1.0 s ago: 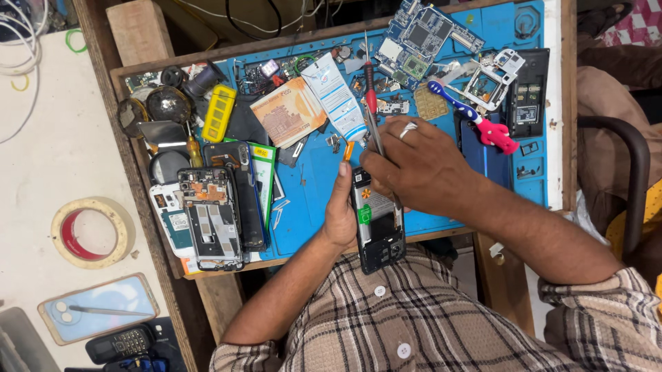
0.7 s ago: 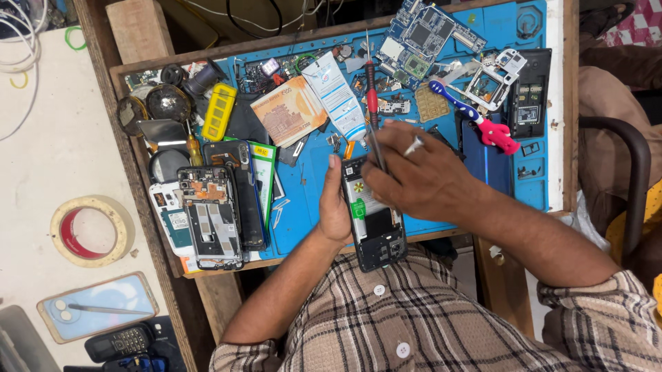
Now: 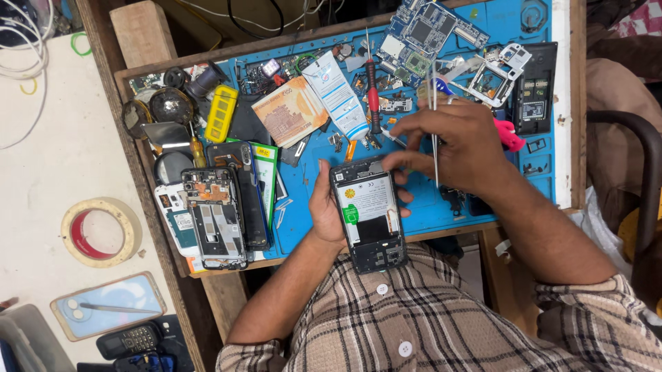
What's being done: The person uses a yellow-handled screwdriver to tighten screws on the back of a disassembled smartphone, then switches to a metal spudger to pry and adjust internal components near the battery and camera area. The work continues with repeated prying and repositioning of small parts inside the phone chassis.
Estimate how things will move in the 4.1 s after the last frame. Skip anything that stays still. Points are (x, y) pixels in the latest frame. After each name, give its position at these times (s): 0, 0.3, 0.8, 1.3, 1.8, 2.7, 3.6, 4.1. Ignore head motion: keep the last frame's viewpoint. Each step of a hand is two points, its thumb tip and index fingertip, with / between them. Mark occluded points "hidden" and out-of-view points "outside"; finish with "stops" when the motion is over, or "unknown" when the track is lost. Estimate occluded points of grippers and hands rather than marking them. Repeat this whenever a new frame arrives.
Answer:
black smartphone with exposed battery and green sticker: (369, 215) (371, 215) (372, 217) (371, 215) (378, 221) (381, 224) (377, 226) (376, 225)
slim metal tweezer-like prying tool: (434, 126) (413, 137) (425, 145) (408, 145) (391, 152) (411, 161) (439, 156) (454, 154)
left hand: (319, 158)/(394, 160) (324, 163)/(393, 163) (322, 164)/(395, 167) (321, 158)/(395, 163) (333, 160)/(402, 183) (341, 160)/(407, 188) (339, 164)/(407, 181) (334, 165)/(407, 179)
right hand: (392, 150)/(395, 132) (376, 171)/(378, 150) (389, 163)/(387, 155) (366, 165)/(366, 151) (360, 177)/(362, 166) (372, 179)/(375, 167) (399, 178)/(402, 168) (413, 145)/(404, 145)

